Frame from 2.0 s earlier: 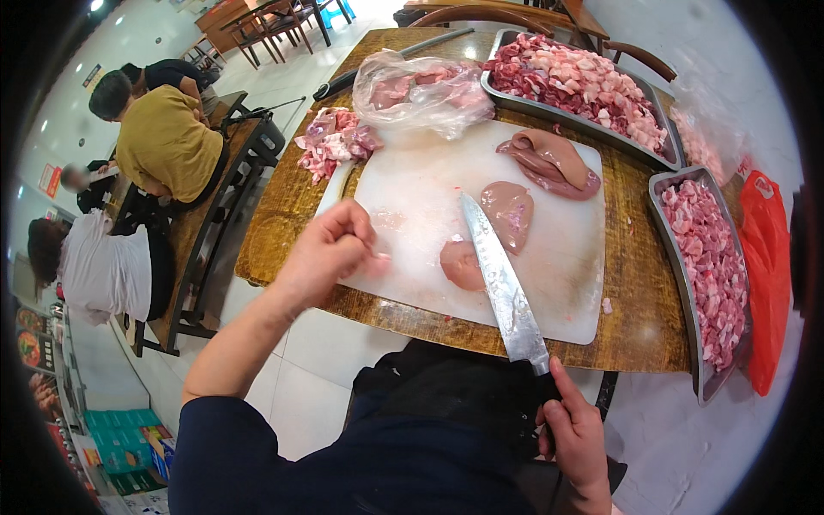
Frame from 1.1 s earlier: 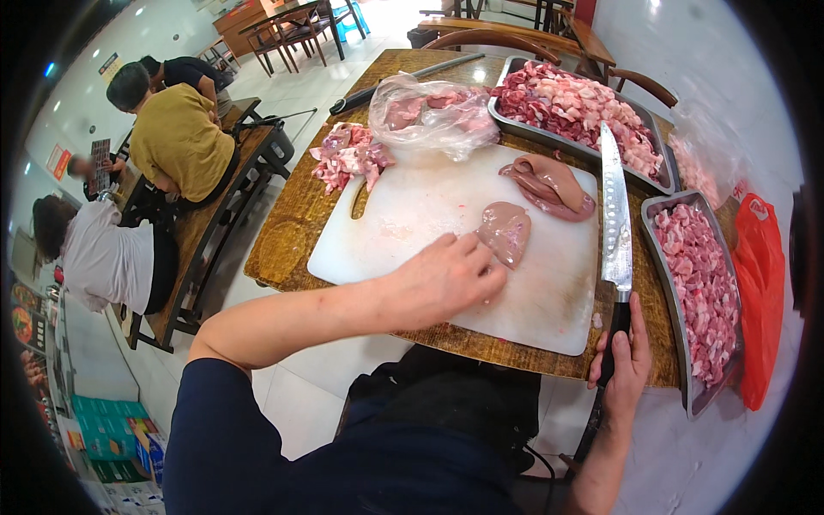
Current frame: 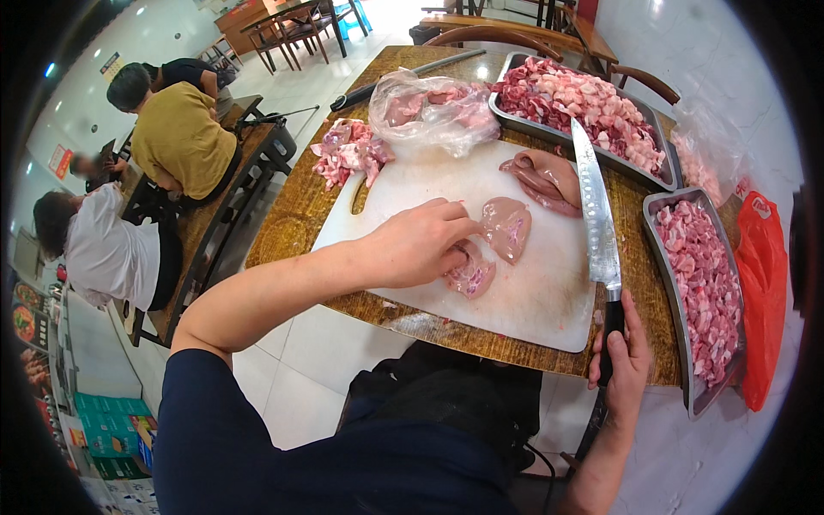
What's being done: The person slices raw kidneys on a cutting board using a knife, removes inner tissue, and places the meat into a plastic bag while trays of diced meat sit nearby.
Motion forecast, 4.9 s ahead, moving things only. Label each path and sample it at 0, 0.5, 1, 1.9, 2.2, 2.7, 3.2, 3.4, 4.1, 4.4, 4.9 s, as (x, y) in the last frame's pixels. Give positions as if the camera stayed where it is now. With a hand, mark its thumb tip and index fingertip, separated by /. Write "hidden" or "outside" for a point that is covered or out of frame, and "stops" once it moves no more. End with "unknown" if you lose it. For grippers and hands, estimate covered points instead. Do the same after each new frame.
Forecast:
black-handled kitchen knife: (603, 245) (601, 248) (522, 313) (484, 331) (469, 332) (539, 333) (546, 328) (557, 319) (518, 331) (493, 332) (462, 311)
small kidney piece with inner tissue: (471, 272) (471, 273) (443, 272) (444, 282) (437, 280) (418, 261) (457, 269) (473, 269) (432, 252) (427, 250) (427, 247)
left hand: (455, 259)/(469, 240) (486, 264)/(489, 254) (432, 259)/(419, 253) (438, 293)/(442, 279) (436, 308)/(427, 285) (415, 262)/(409, 265) (453, 240)/(443, 242) (482, 281)/(472, 266) (420, 251)/(423, 241) (417, 250)/(419, 242) (422, 274)/(425, 264)
right hand: (613, 334)/(625, 293) (611, 336)/(624, 294) (555, 413)/(560, 365) (517, 413)/(519, 368) (501, 420)/(500, 367) (562, 440)/(567, 395) (568, 434)/(577, 388) (575, 429)/(590, 380) (554, 431)/(563, 383) (534, 436)/(538, 386) (503, 406)/(486, 354)

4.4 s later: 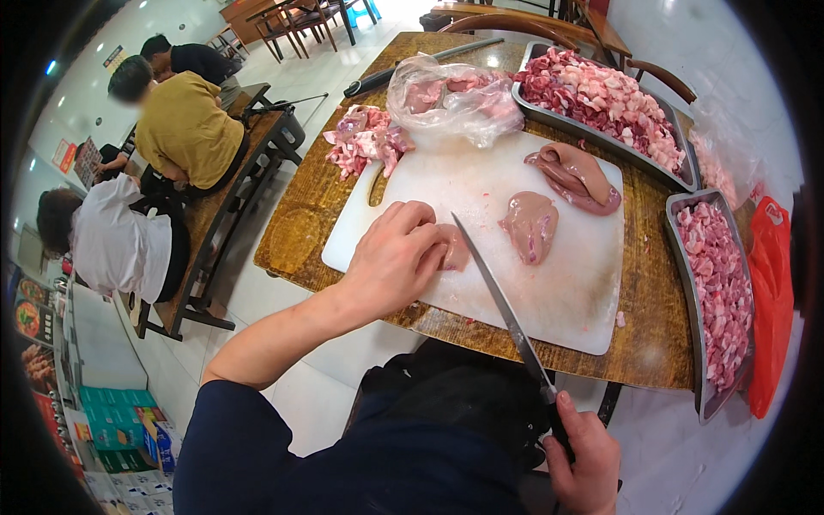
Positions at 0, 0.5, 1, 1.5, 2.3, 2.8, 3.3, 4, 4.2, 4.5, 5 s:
black-handled kitchen knife: (518, 335) (486, 312) (567, 300) (632, 251) (662, 247) (657, 244) (657, 248) (654, 245) (652, 242) (648, 244) (574, 314)
small kidney piece with inner tissue: (449, 247) (449, 244) (427, 227) hidden hidden hidden hidden hidden hidden hidden hidden
flat trimmed kidney half: (530, 227) (530, 227) (530, 227) (530, 227) (587, 179) (574, 175) stops
plump kidney with white fat: hidden hidden hidden hidden hidden hidden hidden (463, 45) (484, 106) (488, 187) (485, 256)
left hand: (438, 246)/(440, 238) (443, 272)/(447, 261) (413, 230)/(410, 226) (467, 215)/(473, 183) (585, 189)/(590, 147) (460, 105)/(451, 104) (428, 102)/(418, 94) (452, 52)/(459, 32) (474, 124)/(475, 97) (479, 204)/(487, 171) (479, 231)/(480, 181)
right hand: (554, 440)/(563, 391) (525, 410)/(511, 357) (605, 398)/(603, 356) (644, 340)/(654, 295) (656, 336)/(675, 299) (654, 333)/(672, 295) (652, 335)/(670, 298) (649, 332)/(665, 293) (646, 332)/(663, 292) (642, 338)/(661, 293) (589, 403)/(601, 354)

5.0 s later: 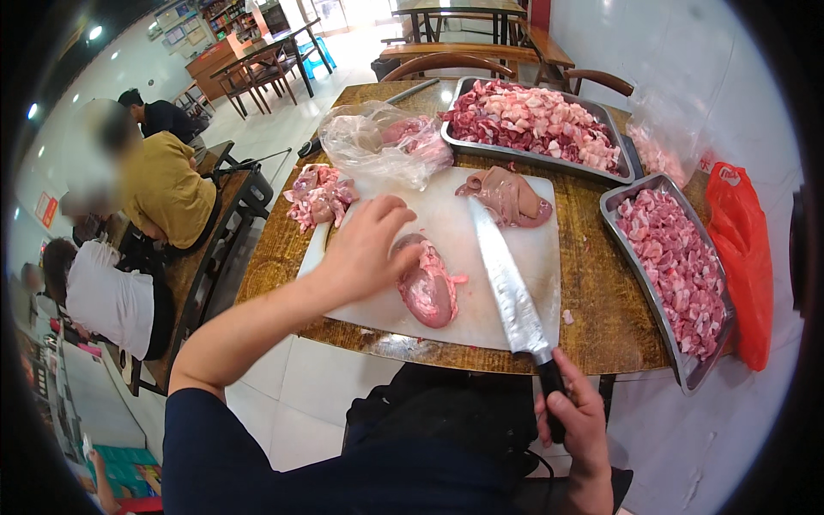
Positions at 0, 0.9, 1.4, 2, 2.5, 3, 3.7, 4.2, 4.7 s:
black-handled kitchen knife: (520, 319) (462, 311) (456, 309) (444, 311) (474, 356) (436, 367) (587, 326) (561, 336) (533, 336)
plump kidney with white fat: (426, 282) (427, 293) (429, 286) (429, 273) (450, 283) (436, 264) (417, 284) (427, 250) (450, 286)
left hand: (417, 261)/(413, 217) (421, 306)/(419, 249) (424, 302)/(423, 246) (436, 295)/(430, 238) (463, 306)/(457, 266) (443, 263)/(428, 232) (394, 263)/(433, 245) (427, 259)/(418, 247) (430, 271)/(419, 256)
right hand: (551, 397)/(556, 352) (492, 382)/(491, 342) (479, 370)/(481, 330) (471, 368)/(470, 327) (503, 411)/(504, 367) (481, 424)/(478, 383) (581, 407)/(604, 363) (559, 423)/(586, 374) (542, 427)/(561, 378)

